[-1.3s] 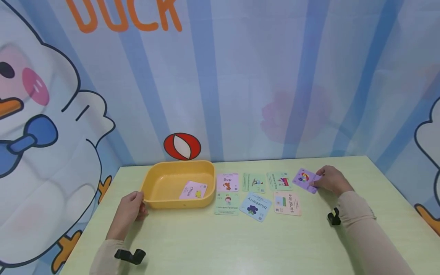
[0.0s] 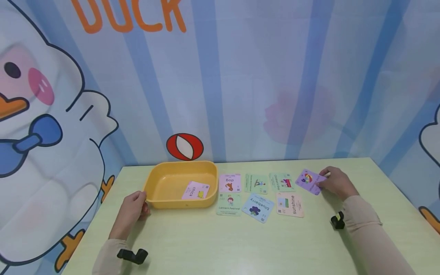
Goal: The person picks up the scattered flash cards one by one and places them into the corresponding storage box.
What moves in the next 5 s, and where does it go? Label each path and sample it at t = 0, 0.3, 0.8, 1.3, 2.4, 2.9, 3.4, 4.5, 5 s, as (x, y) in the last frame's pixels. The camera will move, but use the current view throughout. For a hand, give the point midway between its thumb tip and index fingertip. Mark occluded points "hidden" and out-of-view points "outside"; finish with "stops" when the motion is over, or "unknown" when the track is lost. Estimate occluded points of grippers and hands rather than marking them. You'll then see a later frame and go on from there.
purple rainbow flash card: (310, 182) (310, 181) (310, 181) (311, 180) (308, 177) (307, 176) (306, 176) (291, 166) (284, 165)
right hand: (311, 177) (312, 175) (311, 174) (311, 174) (308, 170) (307, 168) (306, 168) (293, 159) (287, 158)

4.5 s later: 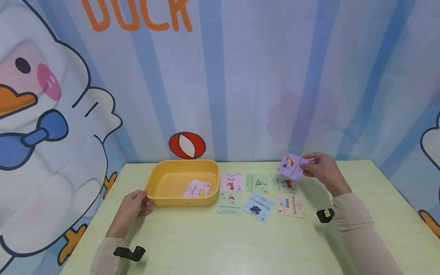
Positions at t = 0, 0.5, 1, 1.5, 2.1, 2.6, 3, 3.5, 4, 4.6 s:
purple rainbow flash card: (292, 167) (285, 165) (280, 164) (273, 164) (264, 165) (259, 165) (253, 165) (244, 166) (239, 167) (230, 169)
right hand: (294, 160) (288, 159) (282, 158) (276, 158) (269, 157) (263, 157) (258, 157) (250, 158) (245, 158) (238, 160)

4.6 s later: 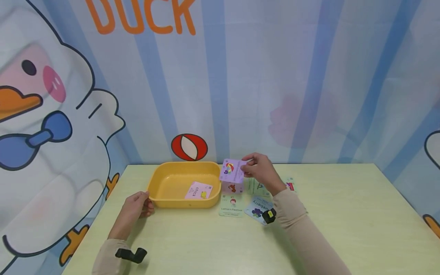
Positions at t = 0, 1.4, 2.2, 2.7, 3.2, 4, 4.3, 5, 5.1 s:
purple rainbow flash card: (232, 171) (217, 176) (207, 180) (202, 180) (200, 181) stops
right hand: (240, 162) (224, 167) (215, 169) (210, 170) stops

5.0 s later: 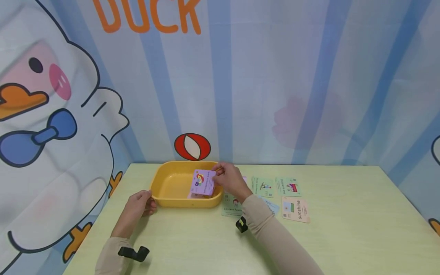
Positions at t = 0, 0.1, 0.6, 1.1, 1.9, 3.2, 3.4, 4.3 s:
purple rainbow flash card: (203, 182) (203, 183) (202, 182) (202, 184) (202, 185) (204, 185) (205, 185) (203, 192)

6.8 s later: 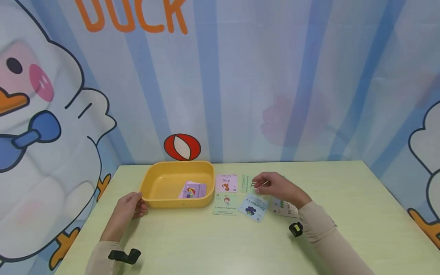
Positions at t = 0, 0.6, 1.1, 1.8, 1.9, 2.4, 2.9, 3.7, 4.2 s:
right hand: (252, 182) (272, 189) (281, 194) stops

